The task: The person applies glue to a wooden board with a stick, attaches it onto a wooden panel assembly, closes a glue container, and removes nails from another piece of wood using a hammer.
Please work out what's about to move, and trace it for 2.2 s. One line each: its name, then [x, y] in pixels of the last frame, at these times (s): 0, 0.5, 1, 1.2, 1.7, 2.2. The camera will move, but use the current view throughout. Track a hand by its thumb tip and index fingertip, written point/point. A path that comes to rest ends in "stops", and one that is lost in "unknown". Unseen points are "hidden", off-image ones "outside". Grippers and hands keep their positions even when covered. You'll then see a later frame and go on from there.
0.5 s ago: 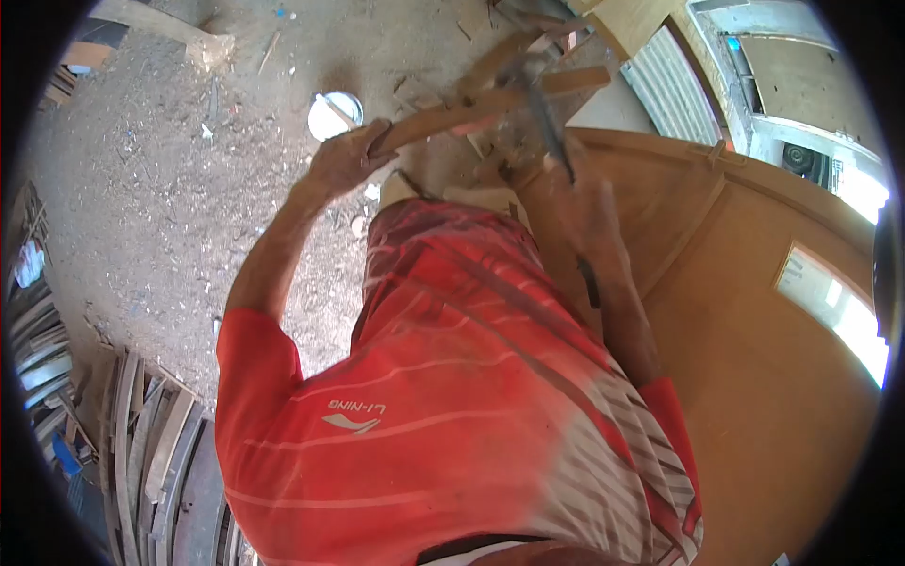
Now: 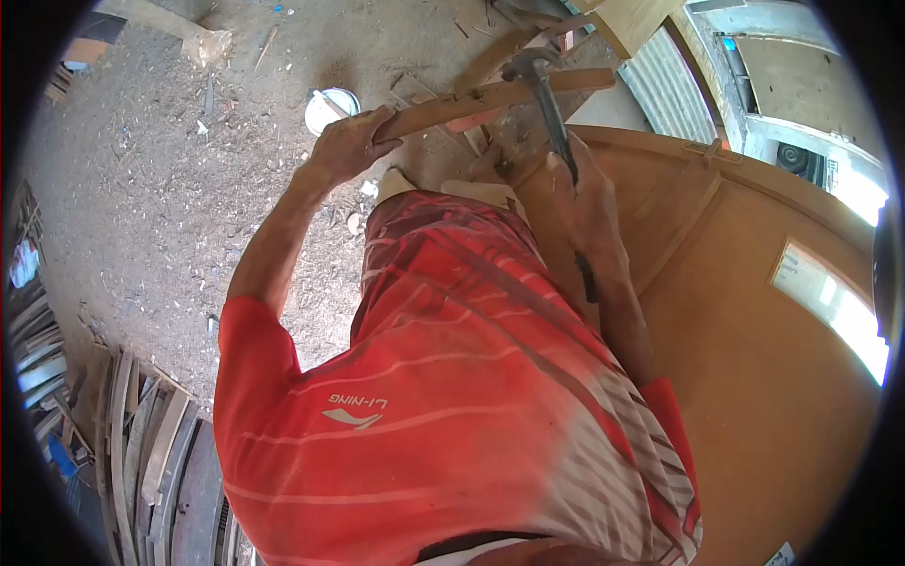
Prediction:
claw hammer with dark handle: [554, 125] [548, 131] [562, 123] [632, 145] [663, 146] [634, 182]
narrow wooden strip with nails: [492, 96] [493, 94] [492, 93] [497, 92] [577, 108] [608, 129]
left hand: [398, 147]/[391, 116] [403, 136]/[394, 108] [403, 138]/[397, 109] [403, 133]/[398, 100] [460, 130]/[463, 94] [529, 120]/[542, 91]
right hand: [557, 160]/[564, 133] [552, 168]/[566, 126] [554, 166]/[575, 125] [572, 174]/[591, 133] [634, 182]/[640, 164] [622, 211]/[622, 207]

